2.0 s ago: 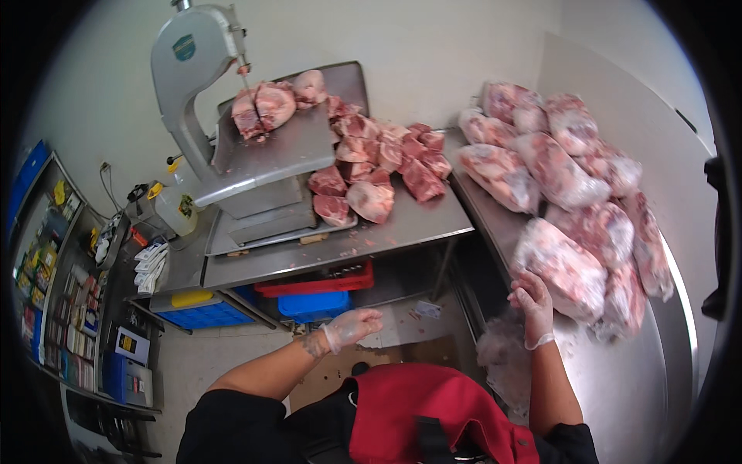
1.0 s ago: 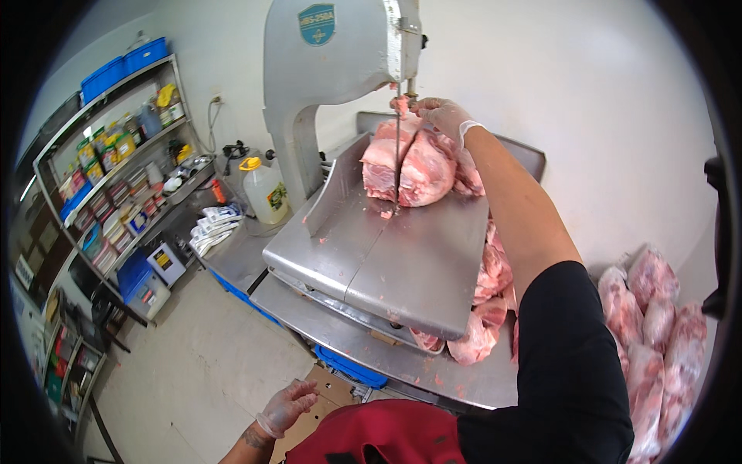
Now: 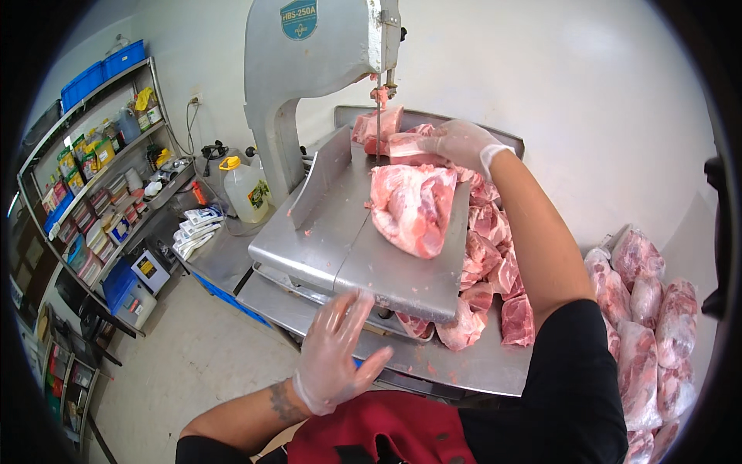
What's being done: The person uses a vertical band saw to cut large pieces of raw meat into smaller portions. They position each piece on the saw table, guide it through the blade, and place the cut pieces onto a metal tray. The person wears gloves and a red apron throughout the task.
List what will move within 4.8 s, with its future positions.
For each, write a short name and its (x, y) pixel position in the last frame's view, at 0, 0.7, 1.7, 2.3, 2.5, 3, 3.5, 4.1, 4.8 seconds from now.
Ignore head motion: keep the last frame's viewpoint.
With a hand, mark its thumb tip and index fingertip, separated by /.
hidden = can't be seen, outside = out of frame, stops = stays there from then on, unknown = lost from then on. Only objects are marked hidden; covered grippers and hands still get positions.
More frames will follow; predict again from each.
large fatty pork chunk: (413, 209) (399, 238) (499, 326) outside hidden hidden hidden hidden hidden
thick pork slab with fat edge: (413, 147) (419, 182) (512, 395) outside hidden hidden hidden hidden hidden
left hand: (383, 355)/(363, 294) (419, 285)/(375, 206) (476, 374)/(527, 289) outside unknown
right hand: (416, 143)/(429, 150) (447, 224)/(439, 188) (587, 359)/(553, 298) unknown

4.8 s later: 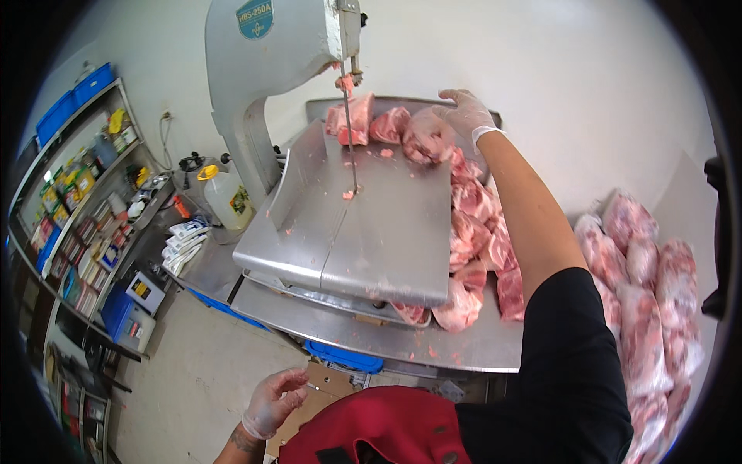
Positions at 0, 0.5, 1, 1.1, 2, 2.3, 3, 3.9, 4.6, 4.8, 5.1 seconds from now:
rounded skin-on pork chunk: (429, 137) (412, 197) (394, 206) (390, 211) (376, 236) (402, 248) (425, 439) outside hidden hidden hidden
red bone-in pork chunk: (390, 125) (390, 125) (384, 136) (391, 137) (416, 198) (465, 223) outside hidden hidden hidden hidden
left hand: (306, 394)/(304, 374) (409, 314)/(399, 266) (411, 257)/(408, 214) (399, 256)/(385, 209) (372, 263)/(337, 209) (397, 275)/(369, 209) (427, 427)/(455, 430) unknown
right hand: (436, 109)/(443, 96) (405, 150)/(407, 146) (367, 113)/(374, 117) (372, 112)/(379, 122) (413, 183)/(403, 156) (470, 207)/(458, 186) outside unknown

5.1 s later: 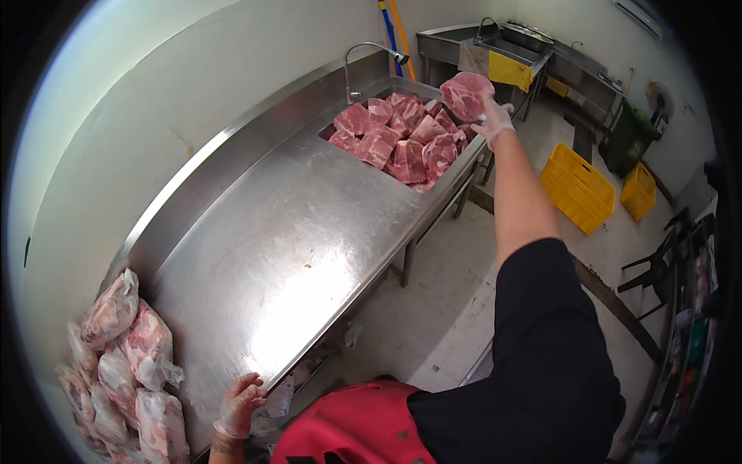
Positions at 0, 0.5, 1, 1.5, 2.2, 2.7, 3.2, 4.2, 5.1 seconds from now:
rounded skin-on pork chunk: (466, 96) (456, 118) (456, 118) hidden hidden hidden hidden hidden hidden
left hand: (252, 386)/(255, 376) (263, 406)/(264, 399) (253, 414)/(255, 406) outside/(264, 460) outside outside outside unknown
right hand: (482, 91)/(504, 104) (422, 298)/(419, 280) (427, 320)/(422, 315) (352, 358)/(343, 349) outside unknown

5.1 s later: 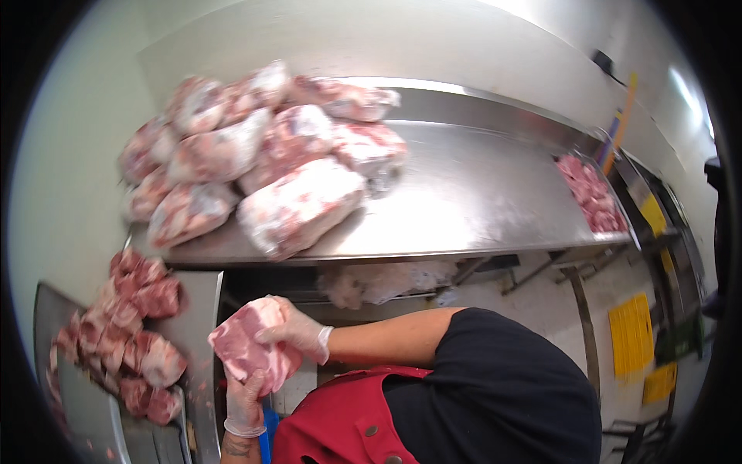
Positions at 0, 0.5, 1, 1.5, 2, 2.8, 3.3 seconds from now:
blocky pork chunk with fat cap: (255, 342) (499, 195) hidden hidden hidden hidden hidden
round pale pork hock piece: (160, 361) (160, 361) (160, 361) (160, 361) (164, 365) (181, 355) (187, 349)
small marbled pork piece: (145, 342) (145, 342) (145, 342) (145, 342) (156, 348) (184, 319) (192, 312)
left hand: (259, 375)/(235, 341) (368, 295)/(363, 282) (273, 384)/(266, 375) (215, 424)/(209, 420) (184, 364)/(186, 371) (190, 364)/(187, 359) (195, 365)/(198, 356)
right hand: (260, 335)/(252, 304) (494, 214)/(489, 219) (338, 244)/(332, 237) (159, 331)/(157, 317) (158, 348)/(156, 340) (182, 322)/(178, 310) (192, 301)/(182, 315)

